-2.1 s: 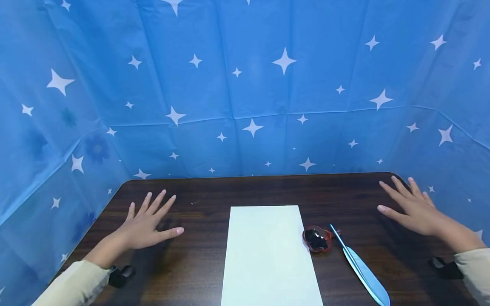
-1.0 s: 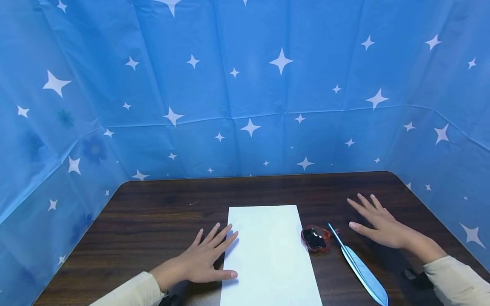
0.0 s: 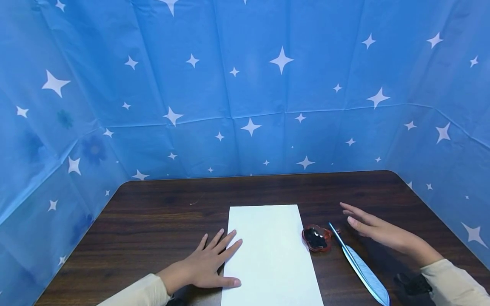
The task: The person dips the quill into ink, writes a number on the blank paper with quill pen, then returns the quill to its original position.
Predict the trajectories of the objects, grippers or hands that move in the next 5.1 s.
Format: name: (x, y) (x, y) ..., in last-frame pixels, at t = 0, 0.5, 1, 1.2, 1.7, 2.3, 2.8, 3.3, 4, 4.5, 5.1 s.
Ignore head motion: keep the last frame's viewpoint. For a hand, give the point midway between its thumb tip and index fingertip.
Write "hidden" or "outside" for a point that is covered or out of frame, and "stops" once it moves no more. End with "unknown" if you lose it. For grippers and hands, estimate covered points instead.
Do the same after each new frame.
blue feather quill pen: (359, 266) (359, 266) (359, 266) (358, 265) (357, 266) (354, 257) (350, 243) (360, 231) (378, 215) (378, 214) (361, 212)
right hand: (333, 206) (333, 218) (327, 229) (325, 230) (323, 232) (322, 218) (326, 208) (326, 205) (329, 203) (328, 204) (314, 218)

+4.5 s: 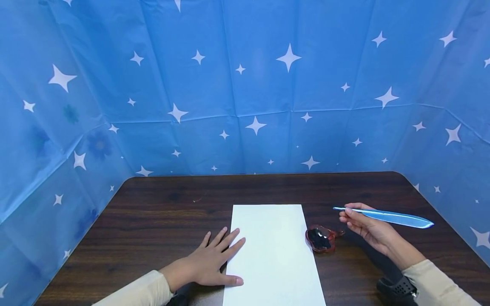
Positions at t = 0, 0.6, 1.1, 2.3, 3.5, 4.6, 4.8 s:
blue feather quill pen: (384, 216) (367, 214) (354, 214) (343, 214) (344, 214) (340, 209) (331, 208)
right hand: (333, 205) (319, 219) (316, 227) (311, 229) (312, 229) (299, 215) (290, 213)

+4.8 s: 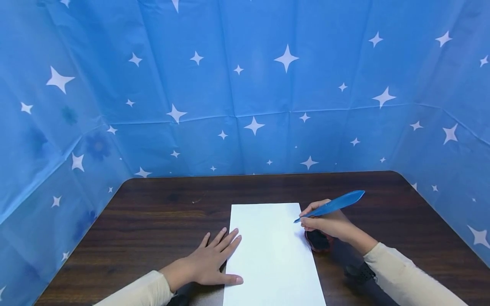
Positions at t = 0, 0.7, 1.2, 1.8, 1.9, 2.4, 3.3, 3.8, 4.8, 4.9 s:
blue feather quill pen: (329, 207) (302, 211) (301, 211) (299, 211) (298, 212) (293, 216) (288, 226) (290, 232) (302, 234) (303, 234)
right hand: (289, 213) (270, 216) (270, 216) (270, 218) (269, 218) (264, 222) (259, 236) (259, 244) (272, 251) (274, 251)

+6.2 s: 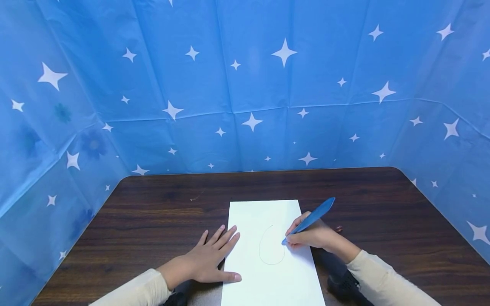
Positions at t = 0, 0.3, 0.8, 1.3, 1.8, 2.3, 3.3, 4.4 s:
blue feather quill pen: (309, 221) (303, 219) (295, 220) (288, 224) (286, 228) (286, 227) (323, 205) (354, 219)
right hand: (278, 232) (273, 230) (265, 231) (259, 236) (257, 241) (257, 241) (282, 204) (325, 193)

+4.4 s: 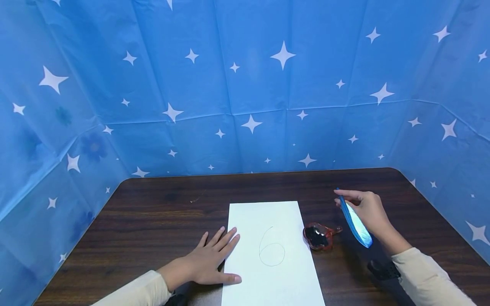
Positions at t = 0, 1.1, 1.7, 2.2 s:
blue feather quill pen: (354, 220) (349, 238) (356, 258) (358, 266)
right hand: (324, 194) (323, 203) (327, 223) (326, 230)

